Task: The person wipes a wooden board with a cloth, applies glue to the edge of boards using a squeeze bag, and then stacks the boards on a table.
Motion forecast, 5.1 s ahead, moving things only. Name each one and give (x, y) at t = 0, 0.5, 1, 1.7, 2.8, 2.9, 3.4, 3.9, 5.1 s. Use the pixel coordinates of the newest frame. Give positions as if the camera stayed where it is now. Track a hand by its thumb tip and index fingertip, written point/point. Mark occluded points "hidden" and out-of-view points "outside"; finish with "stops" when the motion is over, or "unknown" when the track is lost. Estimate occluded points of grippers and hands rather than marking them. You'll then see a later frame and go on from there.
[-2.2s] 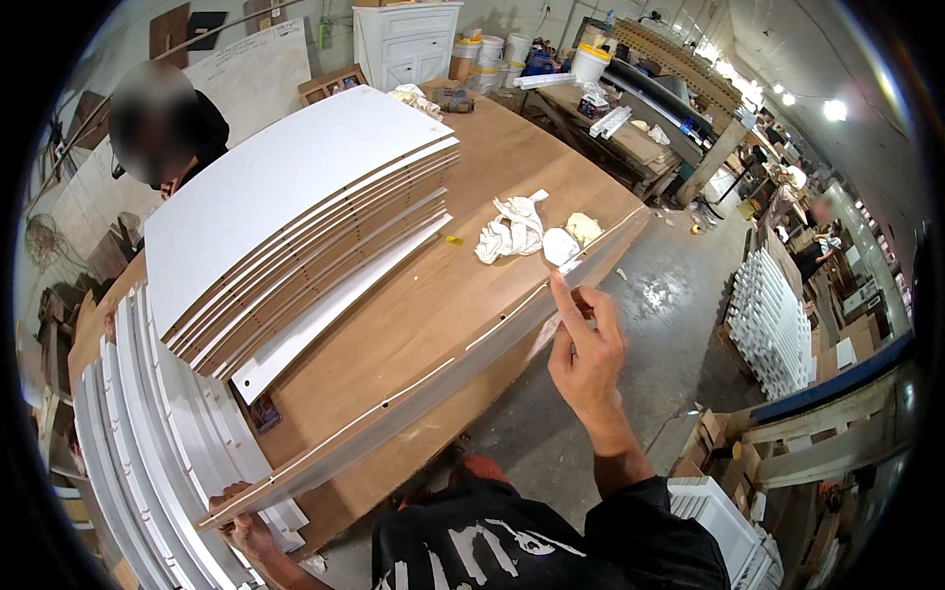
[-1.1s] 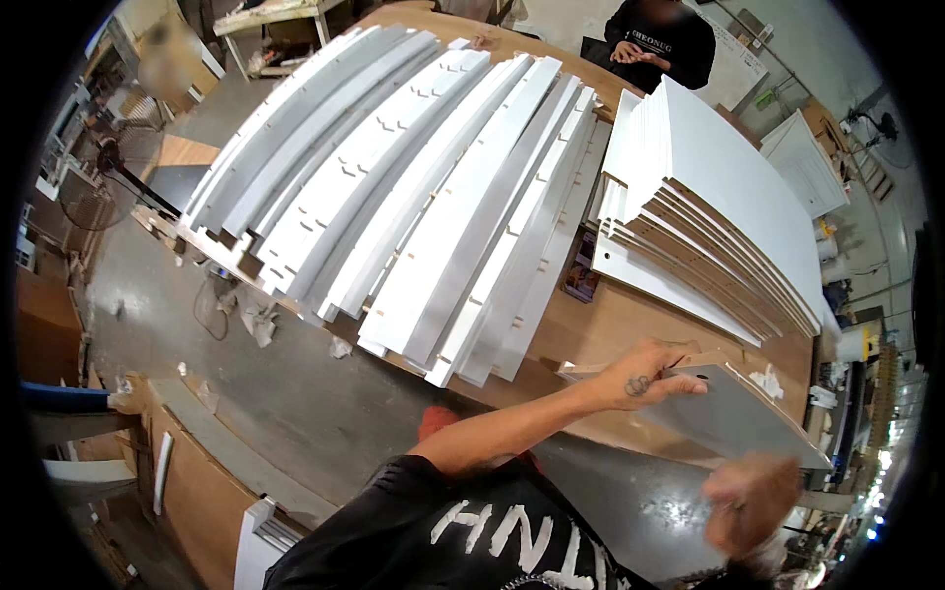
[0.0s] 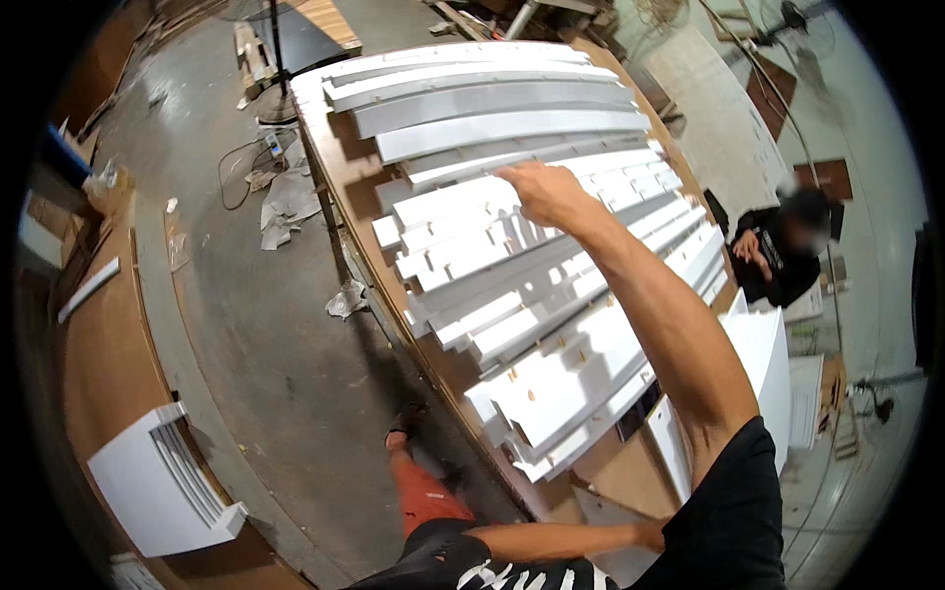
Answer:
large white panel: (620, 531) hidden hidden (598, 516) (676, 584) (675, 583) (649, 576) outside (688, 589)
long white rail with dowels: (509, 133) (494, 127) (737, 20) (556, 183) hidden hidden (846, 538) (752, 565) (740, 563)
left hand: (690, 550)/(703, 541) (688, 541)/(700, 532) (680, 547)/(687, 541) (655, 573)/(669, 562) (666, 560)/(674, 545) (664, 560)/(670, 545) (647, 544)/(649, 510) (705, 573)/(723, 528) (729, 528)/(732, 504)
right hand: (526, 186)/(513, 179) (491, 135)/(481, 116) (696, 55)/(729, 28) (564, 187)/(561, 166) unknown

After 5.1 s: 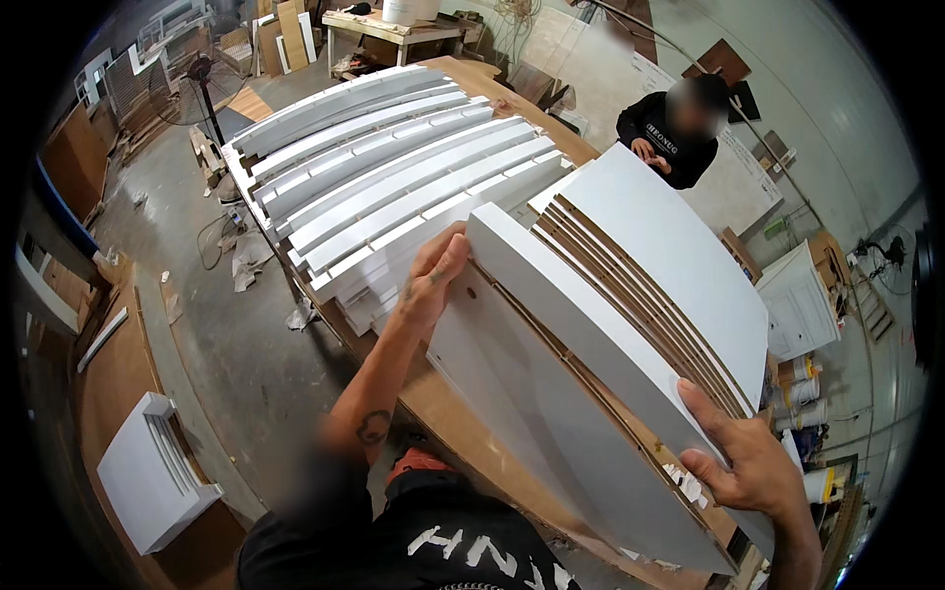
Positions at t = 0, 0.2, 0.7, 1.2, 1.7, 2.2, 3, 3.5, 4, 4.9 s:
large white panel: (554, 420) (551, 422) (531, 464) (588, 464) (611, 478) (614, 499) (626, 494) (639, 520) (658, 531) (680, 539)
long white rail with dowels: (620, 347) (595, 347) (711, 522) (711, 511) (685, 445) (707, 467) (690, 452) (700, 475) (725, 485) (753, 501)
left hand: (456, 238)/(486, 236) (438, 224)/(479, 216) (434, 216)/(446, 210) (544, 205)/(554, 191) (530, 194)/(533, 186) (681, 353)/(680, 339) (760, 405)/(750, 363) (748, 434)/(704, 395) (767, 529)/(755, 496) (779, 518)/(770, 467)
right hand: (686, 461)/(688, 381) (672, 464)/(672, 388) (639, 460)/(656, 400) (735, 482)/(708, 506) (726, 461)/(718, 447) (738, 472)/(722, 467) (743, 437)/(754, 416) (795, 482)/(807, 460) (765, 564)/(787, 572) (718, 551)/(731, 555)

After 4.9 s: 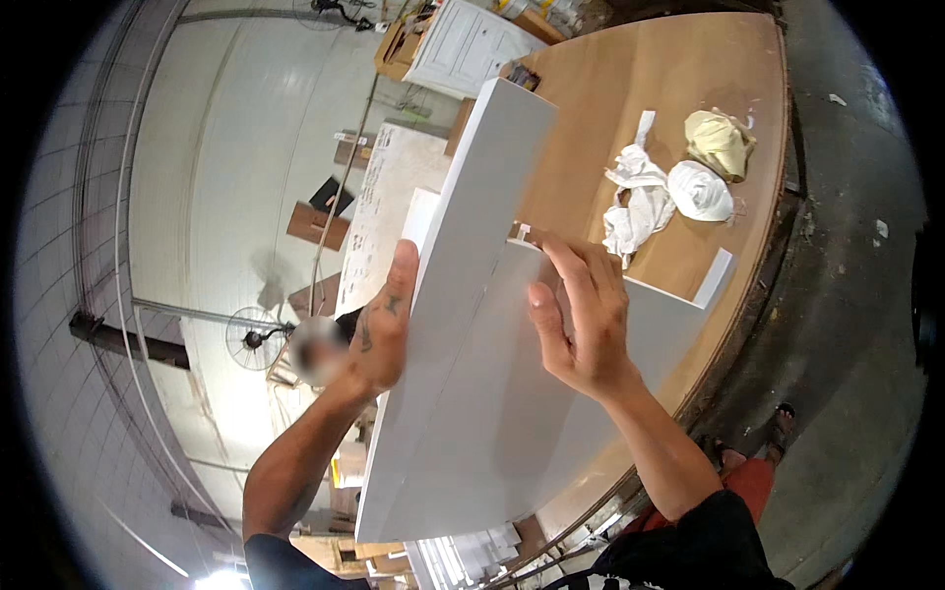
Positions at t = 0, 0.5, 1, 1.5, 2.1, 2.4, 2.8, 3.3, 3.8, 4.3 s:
large white panel: (509, 406) (523, 378) (507, 396) (507, 412) (489, 425) (478, 426) (480, 437) (479, 436) (546, 388) (550, 393)
long white rail with dowels: (440, 280) (450, 278) (455, 285) (454, 305) (443, 304) (448, 297) (453, 301) (455, 308) (440, 296) (417, 287)
left hand: (396, 253)/(411, 261) (397, 268)/(412, 302) (396, 263)/(421, 322) (400, 265)/(433, 312) (410, 270)/(422, 337) (412, 270)/(417, 342) (414, 269)/(414, 345) (404, 267)/(411, 340) (375, 284)/(391, 291) (364, 290)/(375, 280)
right hand: (542, 284)/(544, 237) (574, 296)/(568, 237) (539, 379)/(537, 320) (541, 415)/(530, 370) (548, 301)/(544, 253) (551, 321)/(525, 245) (543, 322)/(525, 260) (543, 345)/(507, 296) (763, 293)/(784, 259) (756, 295)/(766, 248)

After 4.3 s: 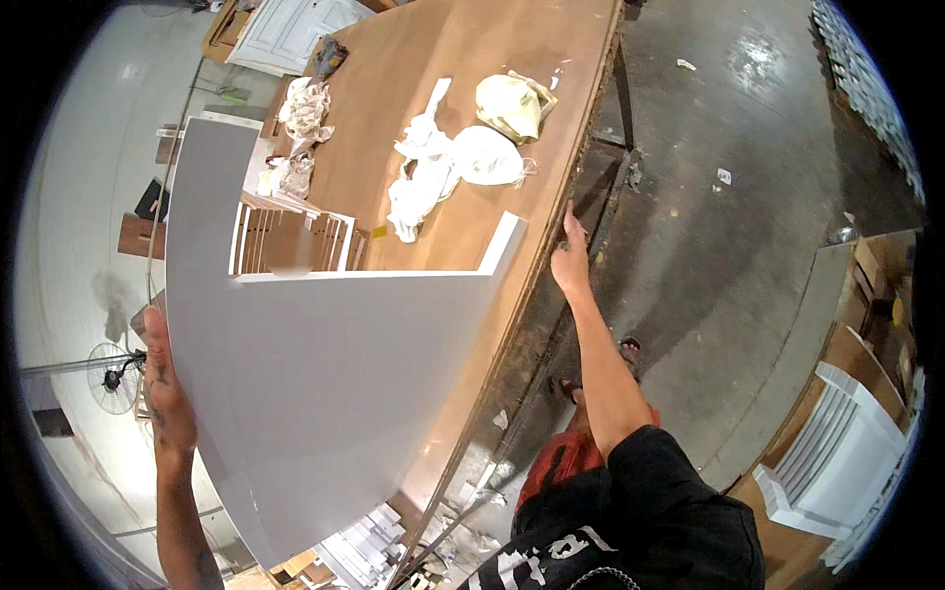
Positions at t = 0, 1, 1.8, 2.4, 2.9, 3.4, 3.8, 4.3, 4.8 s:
large white panel: (340, 391) (296, 492) (279, 529) (279, 523) (279, 523) (269, 534) (278, 493) (281, 490) (278, 511)
long white rail with dowels: (199, 317) (229, 434) (247, 502) (246, 493) (253, 498) (247, 510) (237, 445) (235, 443) (235, 465)
left hand: (153, 337)/(168, 317) (193, 457)/(230, 429) (197, 458)/(243, 486) (200, 452)/(247, 486) (200, 459)/(250, 481) (191, 475)/(244, 491) (206, 445)/(254, 462) (200, 451)/(249, 460) (198, 447)/(247, 469)
right hand: (562, 251)/(570, 205) (292, 434)/(283, 391) (163, 406)/(114, 310) (142, 340)/(169, 117) (200, 107)/outside (164, 346)/(176, 174) (167, 302)/(182, 156) (315, 343)/(332, 332) (296, 461)/(253, 434)

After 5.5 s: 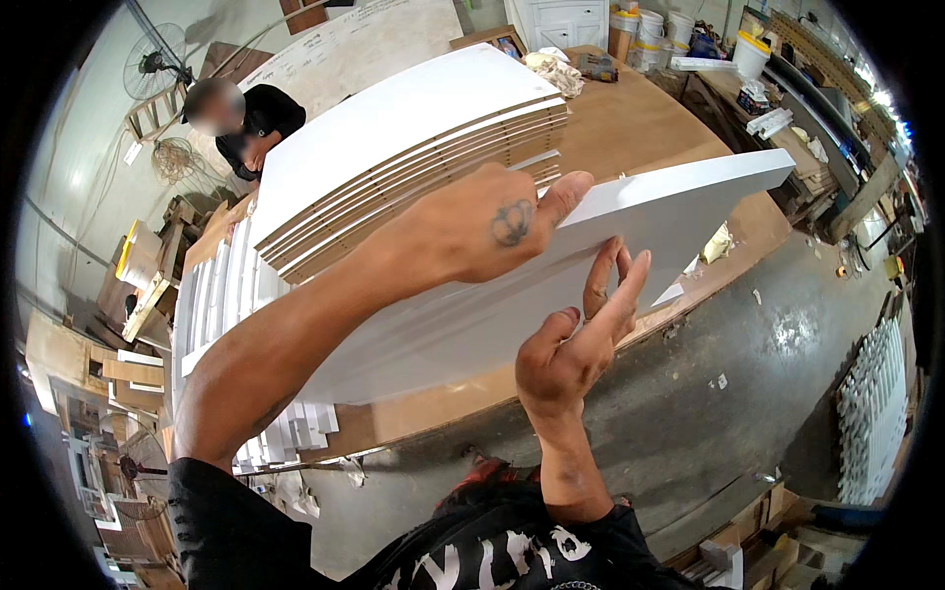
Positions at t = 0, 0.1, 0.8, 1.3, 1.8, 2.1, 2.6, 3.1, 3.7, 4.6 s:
large white panel: (472, 332) (468, 334) (464, 339) (573, 316) (575, 322) (527, 330) (506, 343) (453, 367) (427, 367) (379, 371)
long white rail with dowels: (524, 251) (518, 255) (512, 257) (571, 210) (577, 222) (531, 241) (526, 258) (487, 282) (437, 282) (396, 297)
left hand: (585, 174)/(506, 256) (585, 172)/(508, 256) (593, 174)/(508, 252) (569, 173)/(469, 211) (576, 190)/(479, 247) (586, 185)/(486, 252) (593, 192)/(497, 264) (605, 195)/(524, 260) (473, 221)/(433, 273) (475, 210)/(435, 284)
right hand: (579, 307)/(646, 256) (576, 311)/(641, 257) (571, 352)/(618, 283) (652, 356)/(680, 346) (647, 343)/(668, 338) (634, 330)/(635, 319) (625, 266)/(687, 228) (551, 306)/(628, 257) (540, 309)/(596, 258) (474, 324)/(510, 272)

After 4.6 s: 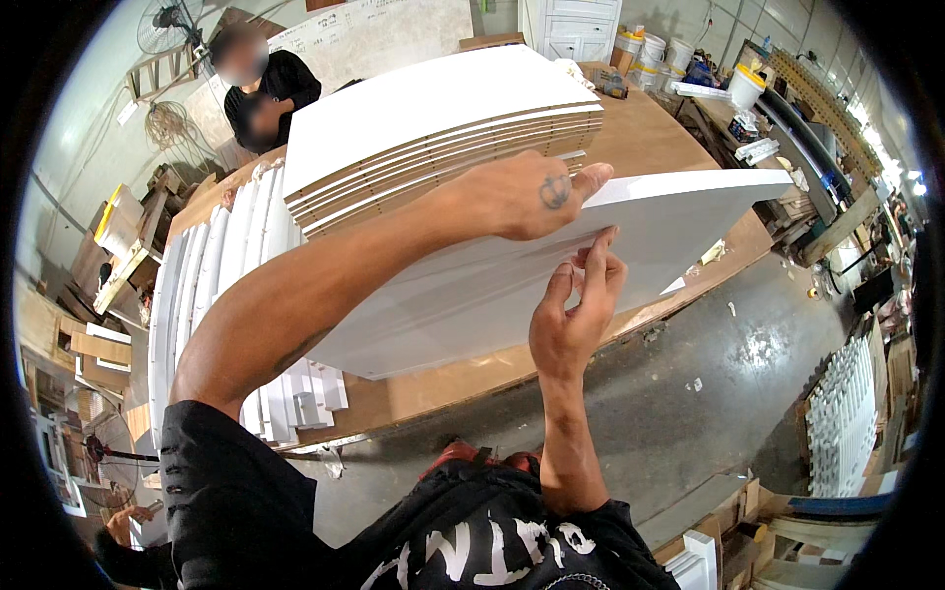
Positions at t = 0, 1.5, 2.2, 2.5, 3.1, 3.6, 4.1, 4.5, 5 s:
large white panel: (480, 310) (574, 306) (546, 288) (515, 294) (545, 287) (546, 310) (531, 306) (588, 276) (601, 275)
long white rail with dowels: (509, 236) (587, 218) (558, 198) (523, 194) (553, 210) (593, 222) (547, 219) (613, 192) (557, 208)
left hand: (607, 167)/(543, 230) (609, 178)/(518, 222) (596, 168)/(515, 207) (539, 170)/(480, 202) (530, 224)/(522, 205) (535, 184)/(476, 220) (535, 185)/(482, 225) (508, 199)/(493, 206) (530, 197)/(491, 219)
right hand: (570, 270)/(608, 227) (622, 357)/(637, 330) (601, 349)/(606, 328) (704, 270)/(716, 235) (470, 243)/(578, 164) (666, 177)/(731, 184) (635, 183)/(732, 174) (522, 188)/(625, 164) (526, 195)/(611, 137)

